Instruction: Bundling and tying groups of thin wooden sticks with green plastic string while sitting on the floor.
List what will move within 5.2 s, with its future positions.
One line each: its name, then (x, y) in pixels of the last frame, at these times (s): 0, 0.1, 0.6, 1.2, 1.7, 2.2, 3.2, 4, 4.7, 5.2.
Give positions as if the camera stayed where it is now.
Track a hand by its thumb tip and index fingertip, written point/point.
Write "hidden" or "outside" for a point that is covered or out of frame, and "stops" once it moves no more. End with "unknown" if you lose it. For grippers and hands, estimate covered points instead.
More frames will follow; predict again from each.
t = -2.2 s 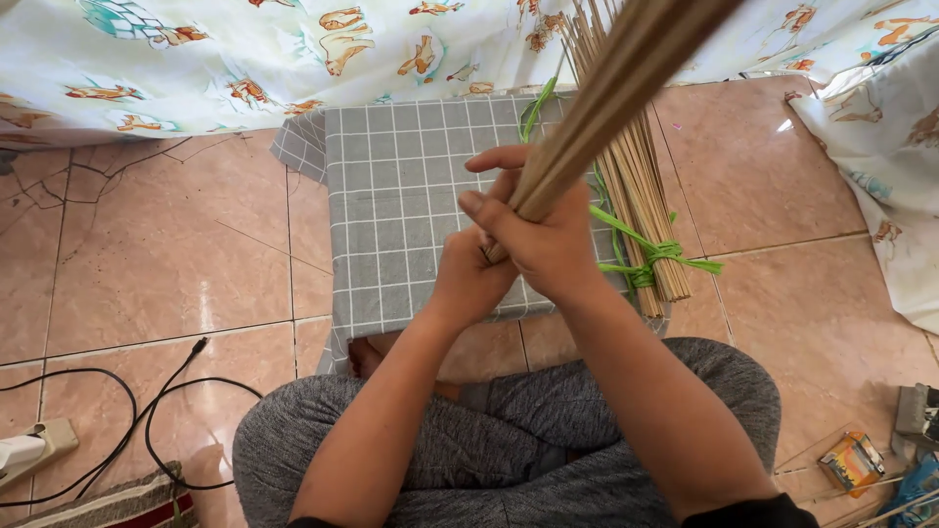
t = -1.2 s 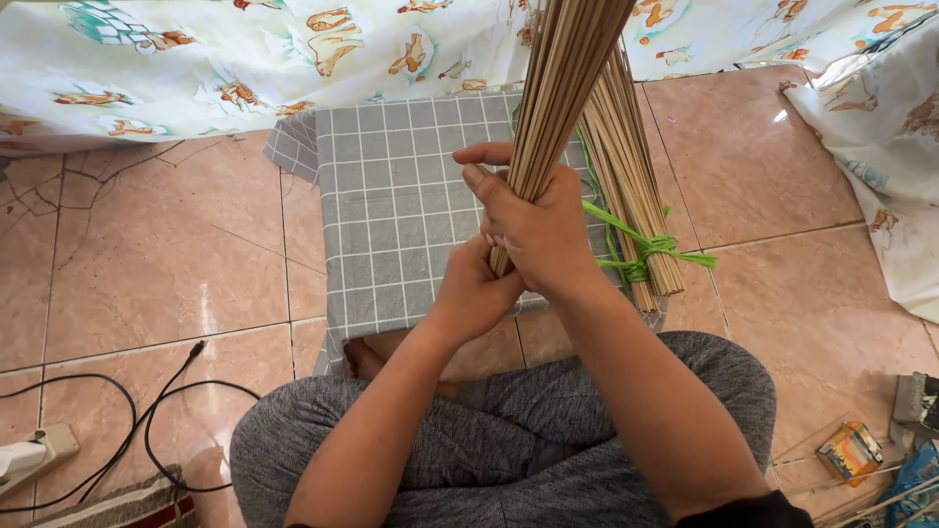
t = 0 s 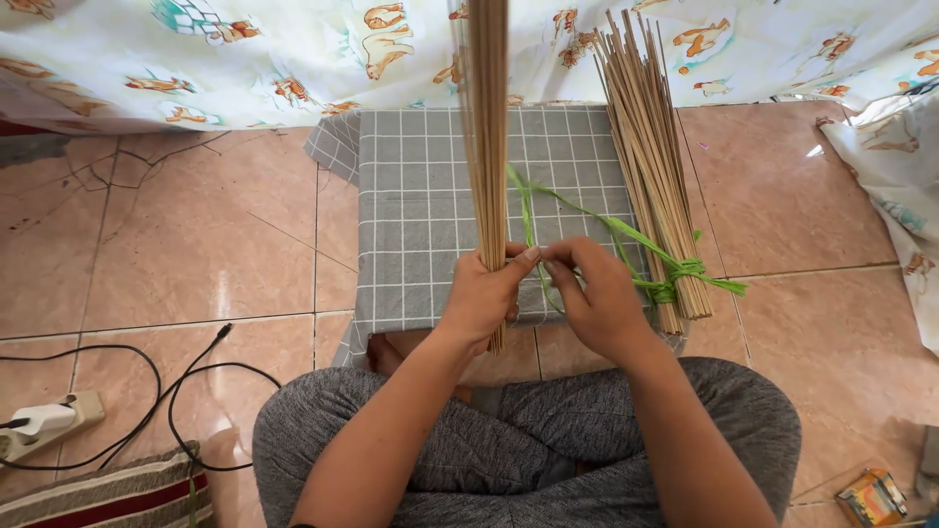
bundle of thin wooden sticks: (487, 147) (474, 145) (371, 150) (356, 144) (284, 156) (354, 143) (451, 147) (394, 149) (306, 340) (242, 380)
green plastic string: (531, 220) (527, 241) (532, 270) (603, 242) (646, 271) (581, 310) (580, 345) (579, 376) (520, 273) (591, 330)
left hand: (534, 250)/(536, 258) (526, 252)/(526, 257) (457, 223)/(454, 238) (445, 229)/(445, 237) (393, 218)/(395, 228) (448, 219)/(470, 228) (513, 241)/(517, 286) (549, 263)/(563, 253) (574, 361)/(512, 344) (525, 296)/(499, 310)
right hand: (553, 262)/(544, 260) (555, 272)/(548, 272) (582, 319)/(571, 325) (812, 227)/(797, 196) (906, 277)/(905, 282) (596, 279)/(580, 260) (636, 245)/(635, 240) (515, 331)/(510, 326) (535, 343)/(544, 329) (618, 260)/(607, 241)

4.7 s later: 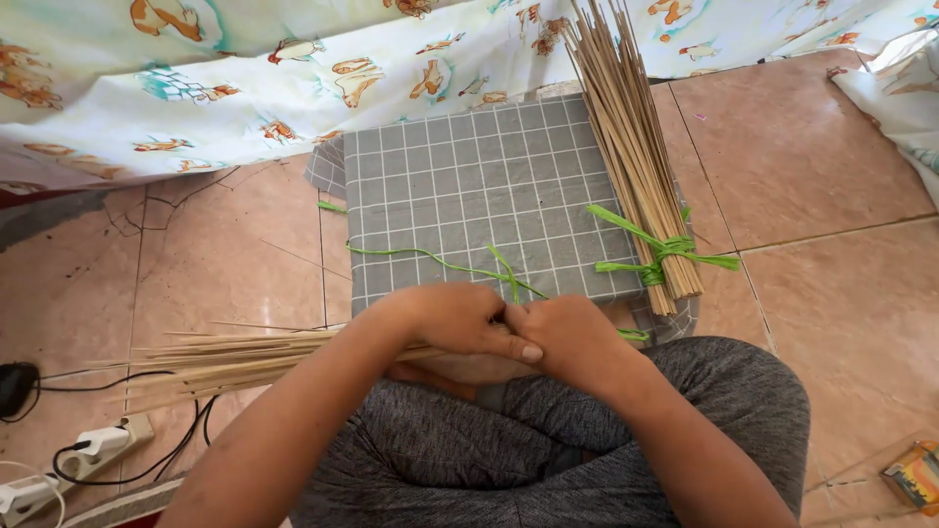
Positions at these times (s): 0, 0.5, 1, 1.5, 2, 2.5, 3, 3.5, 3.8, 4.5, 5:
bundle of thin wooden sticks: (293, 356) (221, 398) (215, 401) (199, 417) (254, 366) (239, 366) (234, 391) (250, 388) (287, 406) (279, 421) (268, 395)
green plastic string: (491, 274) (545, 325) (540, 335) (539, 367) (519, 349) (499, 353) (556, 425) (520, 368) (564, 397) (568, 412) (497, 322)
left hand: (540, 356)/(493, 344) (486, 297)/(471, 313) (504, 308)/(492, 292) (510, 308)/(506, 323) (512, 409)/(463, 403) (455, 337)/(442, 337) (493, 414)/(482, 406) (456, 354)/(447, 347) (512, 395)/(482, 390) (517, 427)/(499, 425) (458, 319)/(448, 322)
right hand: (522, 341)/(529, 326) (581, 252)/(569, 234) (517, 288)/(513, 304) (511, 315)/(520, 266) (557, 358)/(557, 361) (528, 408)/(522, 399) (547, 279)/(530, 262) (577, 441)/(557, 427) (543, 411)/(557, 423) (554, 352)/(545, 351) (555, 481)/(554, 464)

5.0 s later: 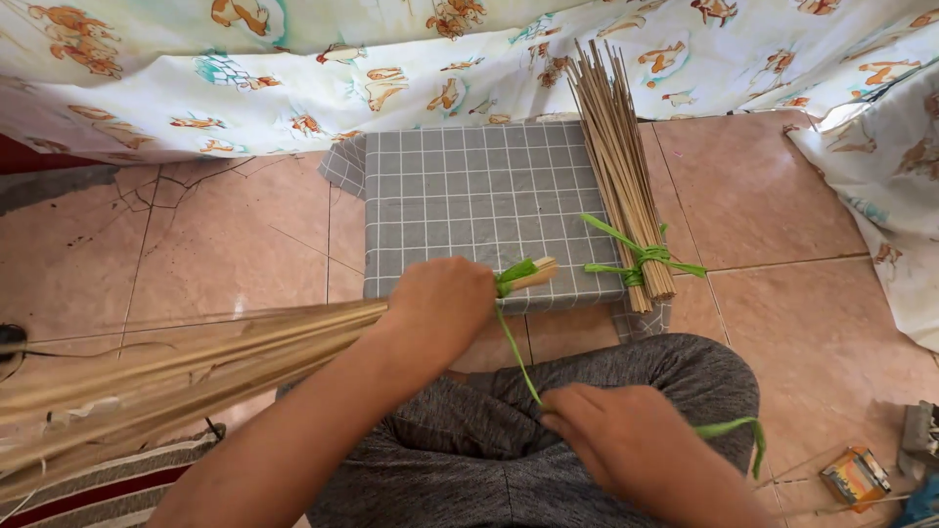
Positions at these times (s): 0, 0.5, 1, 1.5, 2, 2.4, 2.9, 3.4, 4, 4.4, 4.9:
bundle of thin wooden sticks: (301, 345) (332, 377) (335, 357) (309, 359) (320, 364) (299, 360) (296, 374) (335, 403) (475, 420) (473, 379) (472, 379)
green plastic string: (508, 293) (560, 360) (533, 351) (511, 309) (564, 382) (522, 318) (505, 316) (560, 364) (528, 285) (515, 245) (517, 237)
left hand: (472, 292)/(461, 296) (516, 361)/(503, 359) (489, 354)/(472, 351) (471, 329)/(469, 307) (521, 383)/(513, 373) (478, 326)/(468, 319) (471, 324)/(457, 322) (521, 387)/(508, 368) (537, 298)/(526, 275) (514, 240)/(518, 226) (510, 243)/(510, 243)
right hand: (553, 425)/(553, 410) (553, 288)/(539, 286) (590, 348)/(572, 346) (539, 401)/(534, 390) (547, 289)/(539, 292) (582, 367)/(572, 354) (557, 408)/(564, 395) (563, 331)/(565, 337) (548, 291)/(547, 310) (541, 240)/(534, 243) (523, 246)/(526, 238)

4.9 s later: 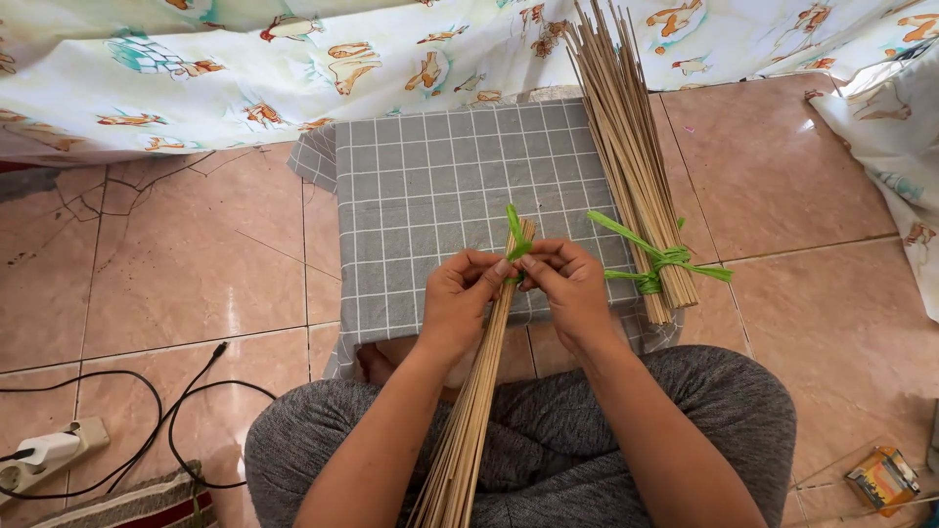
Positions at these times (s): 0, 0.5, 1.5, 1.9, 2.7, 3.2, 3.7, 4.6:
bundle of thin wooden sticks: (469, 418) (465, 419) (465, 416) (461, 414) (458, 412) (473, 406) (644, 251) (543, 173)
green plastic string: (516, 249) (510, 263) (506, 280) (501, 266) (497, 265) (525, 244) (538, 271) (557, 311)
left hand: (509, 259)/(509, 257) (518, 269)/(503, 246) (512, 267)/(517, 284) (506, 262)/(515, 267) (454, 239)/(468, 248) (464, 250)/(470, 236) (324, 228)/(340, 212) (375, 225)/(381, 220)
right hand: (524, 258)/(527, 248) (514, 270)/(509, 259) (529, 274)/(519, 239) (513, 269)/(509, 256) (535, 275)/(526, 275) (515, 289)/(497, 281) (791, 381)/(851, 328) (573, 276)/(573, 230)

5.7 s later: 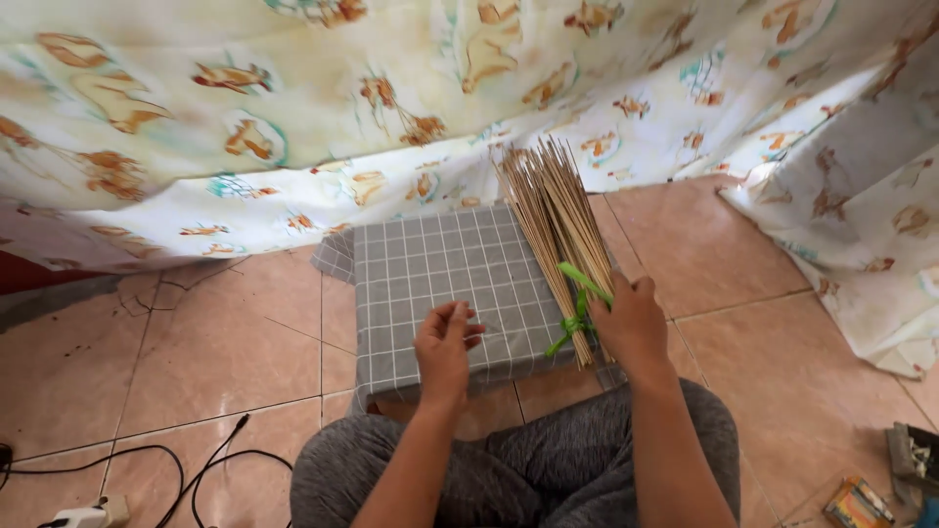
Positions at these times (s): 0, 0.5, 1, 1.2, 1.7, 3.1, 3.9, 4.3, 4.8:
bundle of thin wooden sticks: (581, 235) (439, 259) (390, 245) (396, 258) (406, 263) (401, 265) (341, 284) (345, 271) (411, 259)
green plastic string: (590, 286) (543, 389) (486, 354) (484, 355) (488, 359) (486, 360) (470, 339) (473, 345) (497, 391)
left hand: (460, 307)/(465, 305) (507, 315)/(505, 292) (406, 280)/(436, 257) (423, 285)/(436, 277) (402, 291)/(439, 282) (403, 291)/(438, 288) (401, 292)/(391, 288) (410, 293)/(401, 284) (465, 306)/(461, 298)
right hand: (602, 302)/(616, 278) (531, 405)/(535, 348) (505, 356)/(502, 349) (505, 352)/(498, 355) (505, 354)/(503, 358) (495, 362)/(489, 360) (500, 375)/(503, 368) (549, 326)/(539, 330) (503, 356)/(483, 340)

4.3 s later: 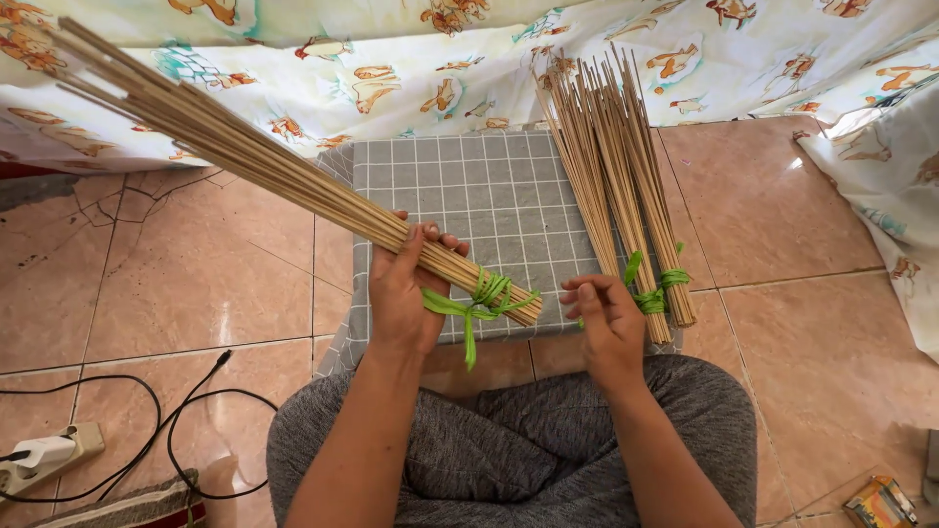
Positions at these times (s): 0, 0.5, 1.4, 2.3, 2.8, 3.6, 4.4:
bundle of thin wooden sticks: (323, 194) (414, 183) (453, 252) (394, 237) (396, 239) (404, 235) (414, 233)
green plastic string: (487, 296) (513, 348) (536, 242) (532, 242) (547, 238) stops
left hand: (412, 229)/(401, 215) (483, 250)/(477, 239) (473, 285)/(452, 258) (421, 272)/(375, 229) (427, 261)/(390, 219) (437, 260)/(389, 212) (448, 256)/(391, 219)
right hand: (587, 283)/(572, 286) (523, 314)/(500, 289) (532, 251)/(550, 216) (509, 295)/(525, 256) (507, 295)/(523, 259) (537, 275)/(549, 239) (659, 274)/(681, 249)

